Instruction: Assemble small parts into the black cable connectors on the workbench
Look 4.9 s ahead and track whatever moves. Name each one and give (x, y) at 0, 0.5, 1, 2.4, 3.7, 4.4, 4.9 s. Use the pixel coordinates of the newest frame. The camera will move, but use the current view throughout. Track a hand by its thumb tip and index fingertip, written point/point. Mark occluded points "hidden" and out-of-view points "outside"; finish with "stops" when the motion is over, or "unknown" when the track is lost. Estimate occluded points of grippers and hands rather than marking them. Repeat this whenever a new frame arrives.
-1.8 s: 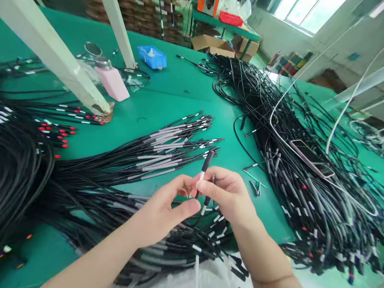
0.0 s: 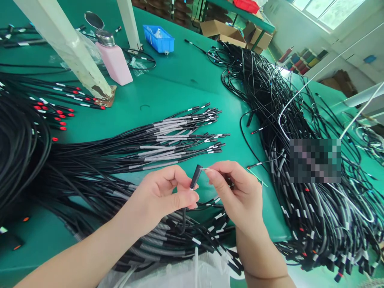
small thin metal tool: (213, 171) (216, 174) (215, 178) (214, 180) (215, 177) (213, 180) (217, 176)
left hand: (205, 201)/(186, 195) (203, 198)/(186, 195) (201, 196)/(186, 194) (199, 192)/(187, 188) (202, 188)/(188, 196) (200, 186)/(187, 195) (201, 192)/(186, 200)
right hand: (207, 170)/(206, 178) (206, 172)/(205, 182) (201, 173)/(203, 183) (198, 177)/(204, 188) (201, 173)/(204, 179) (197, 178)/(202, 186) (205, 171)/(208, 180)

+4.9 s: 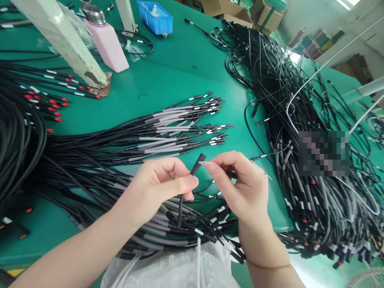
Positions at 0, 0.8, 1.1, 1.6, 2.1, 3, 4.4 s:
black cable with connector: (197, 165) (197, 163) (197, 165) (201, 169) (199, 170) (214, 193) hidden
small thin metal tool: (221, 168) (216, 174) (218, 175) (223, 149) (219, 154) (237, 158) hidden
left hand: (203, 185)/(187, 193) (201, 183)/(185, 190) (205, 185)/(187, 191) (207, 193)/(184, 191) (208, 193)/(190, 198) (217, 207)/(204, 224) (239, 174)/(221, 181)
right hand: (208, 163)/(211, 172) (203, 170)/(205, 176) (209, 168)/(209, 175) (220, 152)/(223, 153) (221, 153)/(205, 146) (230, 152)/(233, 160) (285, 155)/(283, 151)

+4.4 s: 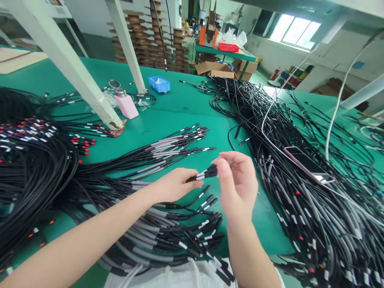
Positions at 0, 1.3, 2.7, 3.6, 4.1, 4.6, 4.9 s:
bunch of black cables with orange-tipped connectors: (206, 174) (150, 162) (142, 165) (140, 164) (130, 163) stops
small thin metal tool: hidden (176, 152) (178, 164) stops
left hand: (208, 182)/(196, 190) (167, 178)/(164, 180) (164, 184)/(152, 194) (163, 182)/(155, 189) (160, 173)/(147, 197) (161, 174)/(152, 195) (162, 176)/(148, 198)
right hand: (218, 161)/(220, 159) (156, 155)/(169, 159) (168, 165)/(169, 170) (165, 165)/(171, 169) (172, 160)/(172, 164) (170, 162)/(172, 167) (169, 164)/(171, 168)

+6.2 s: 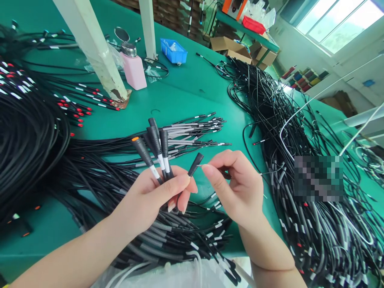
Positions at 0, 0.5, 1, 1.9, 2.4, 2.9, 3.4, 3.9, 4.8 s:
bunch of black cables with orange-tipped connectors: (158, 158) (160, 158) (164, 160) (165, 165) (164, 164) (164, 162) (157, 159) (148, 159) (152, 160)
small thin metal tool: (221, 171) (216, 178) (226, 166) (228, 173) (226, 171) (221, 179) (226, 173) (226, 168) (226, 168)
left hand: (197, 177)/(187, 206) (197, 176)/(189, 199) (199, 188)/(182, 198) (201, 194)/(177, 199) (198, 191)/(179, 197) (198, 191)/(180, 199) (196, 183)/(184, 199) (191, 177)/(177, 204) (192, 176)/(179, 205)
right hand: (203, 168)/(212, 175) (193, 176)/(203, 182) (211, 163)/(216, 168) (212, 168)/(216, 175) (208, 168)/(215, 176) (201, 176)/(208, 183) (205, 170)/(214, 176) (209, 161)/(215, 170) (207, 164)/(214, 170)

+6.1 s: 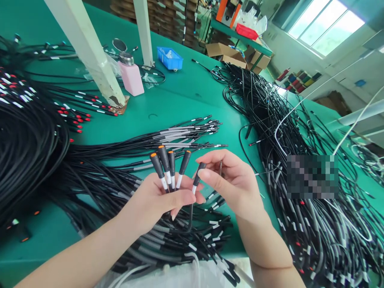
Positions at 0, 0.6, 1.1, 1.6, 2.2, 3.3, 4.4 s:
bunch of black cables with orange-tipped connectors: (170, 171) (157, 171) (155, 170) (159, 169) (164, 169) (184, 174) (171, 164)
small thin metal tool: (221, 168) (211, 167) (212, 178) (213, 175) (211, 180) (214, 159) (220, 161)
left hand: (200, 191)/(192, 199) (195, 183)/(188, 207) (192, 181)/(187, 207) (195, 183)/(183, 197) (200, 190)/(178, 199) (200, 187)/(191, 201) (193, 170)/(187, 186)
right hand: (196, 172)/(197, 166) (203, 166)/(194, 165) (193, 178)/(194, 184) (194, 176)/(199, 182) (190, 182)/(193, 189) (201, 163)/(197, 162) (199, 164)/(202, 157)

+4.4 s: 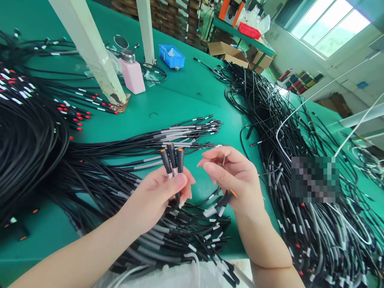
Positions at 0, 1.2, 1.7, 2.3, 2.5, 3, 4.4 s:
bunch of black cables with orange-tipped connectors: (173, 164) (175, 165) (178, 166) (194, 169) (200, 170) (200, 173) (199, 180)
small thin metal tool: (223, 162) (216, 171) (216, 175) (221, 183) (222, 181) (221, 196) (219, 186)
left hand: (196, 171)/(189, 187) (192, 175)/(188, 179) (195, 178)/(191, 180) (211, 179)/(204, 183) (215, 181)/(206, 184) (211, 182)/(203, 193) (216, 195)/(203, 195)
right hand: (201, 164)/(205, 158) (202, 165)/(198, 171) (206, 168)/(200, 178) (213, 176)/(207, 180) (214, 174)/(207, 180) (216, 165)/(204, 169) (214, 167)/(207, 166)

